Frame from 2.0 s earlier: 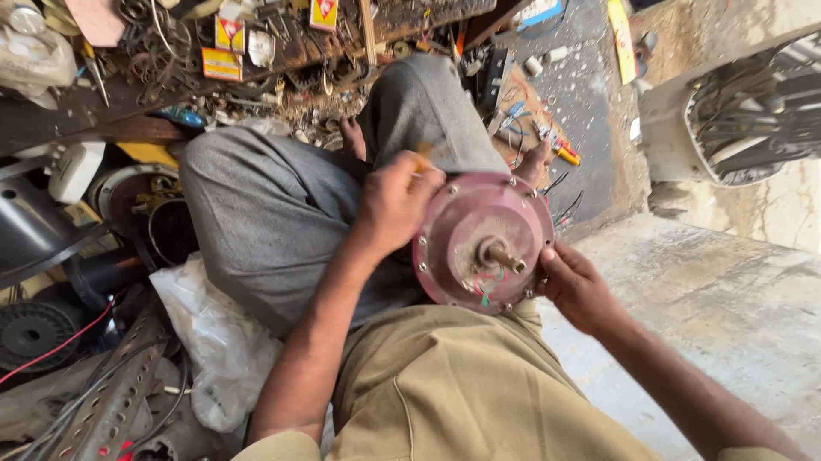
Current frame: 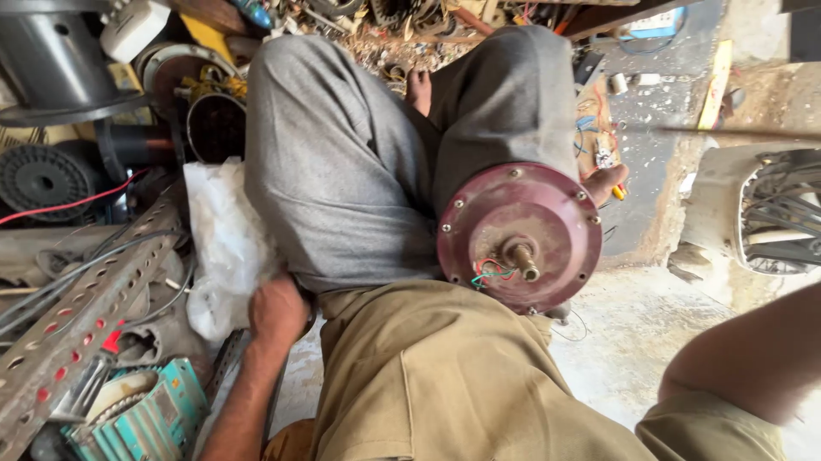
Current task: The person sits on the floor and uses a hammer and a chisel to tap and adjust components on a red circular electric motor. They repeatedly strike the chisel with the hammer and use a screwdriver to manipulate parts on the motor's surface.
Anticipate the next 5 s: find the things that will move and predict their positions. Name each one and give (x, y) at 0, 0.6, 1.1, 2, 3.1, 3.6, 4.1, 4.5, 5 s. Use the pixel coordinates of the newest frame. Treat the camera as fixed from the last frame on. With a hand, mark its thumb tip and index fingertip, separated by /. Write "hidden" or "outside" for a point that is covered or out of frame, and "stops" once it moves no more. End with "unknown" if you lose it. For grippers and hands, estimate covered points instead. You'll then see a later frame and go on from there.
steel-handled hammer: hidden hidden hidden (206, 248) (301, 154) (331, 111) hidden outside (289, 61)
long chisel with cream handle: (731, 133) (705, 87) (649, 58) (569, 64) (519, 35) (516, 44) outside (529, 12) (520, 32)
left hand: (299, 291)/(288, 276) (298, 281)/(279, 267) (295, 270)/(285, 247) (215, 291)/(207, 287) (333, 249)/(328, 212) (348, 218)/(337, 161) unknown
right hand: (814, 121)/(818, 106) (621, 108)/(617, 92) (541, 126)/(544, 118) (522, 133)/(514, 128) (494, 137)/(500, 135) (498, 141)/(497, 140) (494, 132)/(500, 132) (503, 134)/(501, 134) (500, 128)/(499, 128)

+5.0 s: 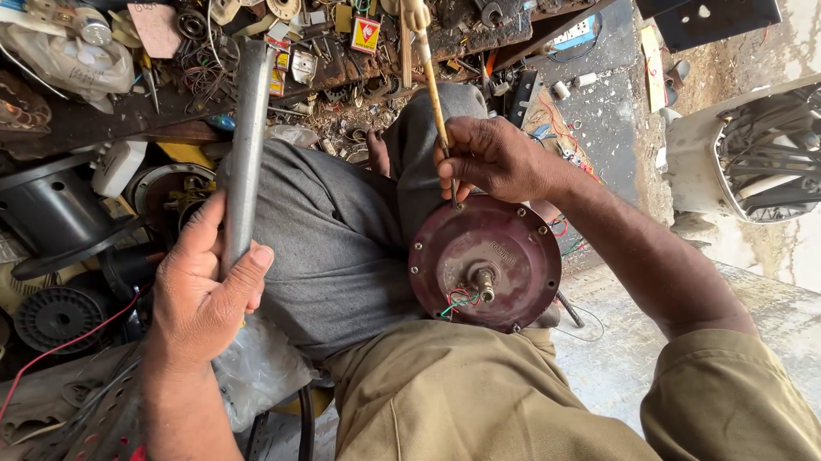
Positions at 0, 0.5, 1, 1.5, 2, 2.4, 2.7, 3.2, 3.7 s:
steel-handled hammer: (246, 166) (272, 167) (274, 166) (254, 137) outside (166, 125) (185, 132) (220, 128) hidden
long chisel with cream handle: (432, 90) (443, 83) (447, 79) (432, 63) (454, 43) (446, 68) (438, 69) (430, 72) (426, 55)
left hand: (266, 253)/(237, 186) (284, 253)/(259, 186) (285, 252)/(262, 185) (269, 218)/(231, 140) (118, 120)/outside (213, 216)/(171, 141) (225, 221)/(182, 146) (246, 219)/(206, 146) (106, 70)/outside

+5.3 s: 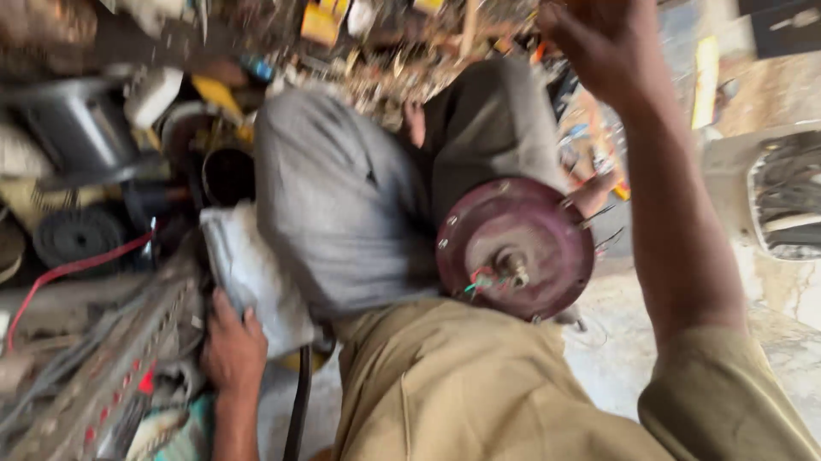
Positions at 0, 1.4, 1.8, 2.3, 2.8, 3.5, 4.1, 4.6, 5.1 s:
red circular electric motor: (516, 250) (517, 255) (517, 253) (528, 253) (535, 254) stops
steel-handled hammer: (223, 279) hidden (240, 265) stops
small yellow screwdriver: hidden hidden (260, 321) (477, 202) (477, 198) hidden hidden hidden hidden
left hand: (252, 310)/(215, 288) (350, 251)/(344, 242) (258, 325)/(246, 320) (467, 222)/(463, 197) (457, 210)/(466, 191) (467, 201)/(461, 193) (472, 201)/(471, 193) (471, 194)/(456, 198) (479, 189)/(473, 183)
right hand: (549, 16)/(566, 23) (552, 181)/(543, 173) (541, 225)/(551, 189) (521, 246)/(552, 186) (517, 249)/(550, 187) (506, 248)/(540, 185) (509, 247)/(542, 184) (509, 235)/(539, 175) (514, 243)/(546, 181)

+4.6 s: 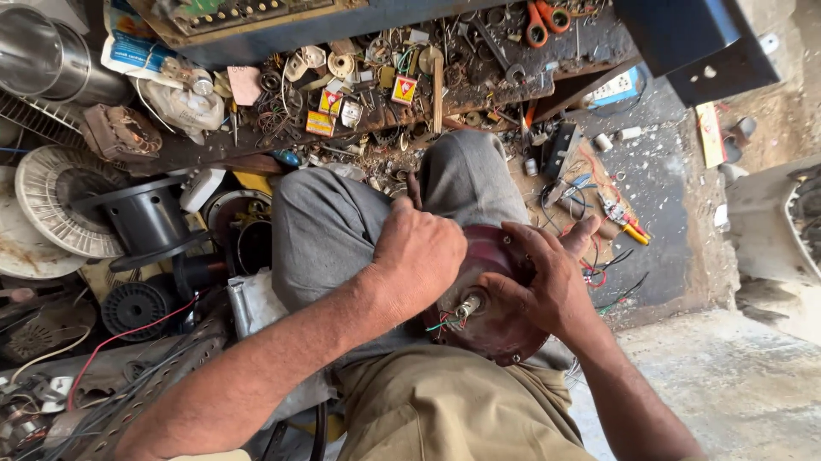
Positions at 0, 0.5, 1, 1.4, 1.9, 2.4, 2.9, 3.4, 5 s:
small yellow screwdriver: hidden hidden hidden (442, 237) (450, 233) (453, 236) (451, 240) (443, 247) (311, 13)
left hand: (447, 246)/(435, 251) (450, 241)/(445, 237) (444, 238)/(437, 233) (452, 249)/(432, 238) (469, 246)/(453, 241) (468, 252)/(452, 239) (463, 251)/(451, 243) (459, 252)/(455, 237) outside

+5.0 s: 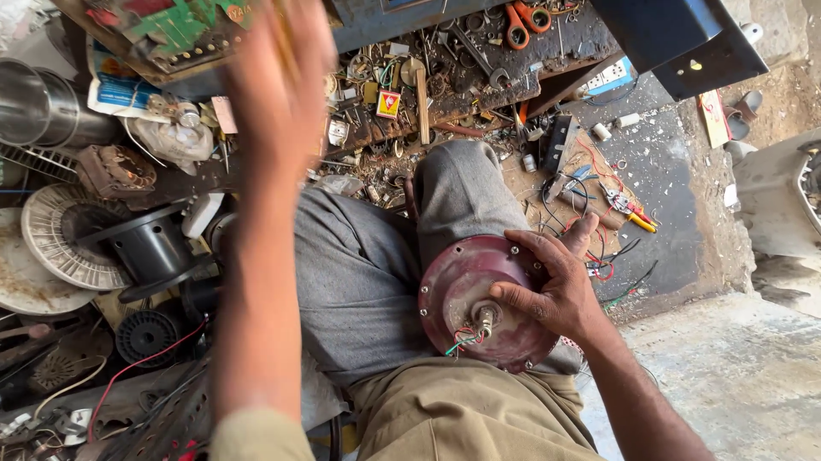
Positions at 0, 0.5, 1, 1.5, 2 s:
red circular electric motor: (491, 305) (481, 309) (505, 298) stops
small yellow screwdriver: (285, 45) (406, 321) (436, 278) hidden hidden
left hand: outside (424, 317)/(421, 285) (445, 287)/(435, 260) (325, 353)/(319, 335) (326, 347)/(329, 326)
right hand: (496, 296)/(510, 235) (511, 326)/(527, 284) (521, 315)/(534, 296) (518, 308)/(528, 284) (511, 306)/(522, 288)

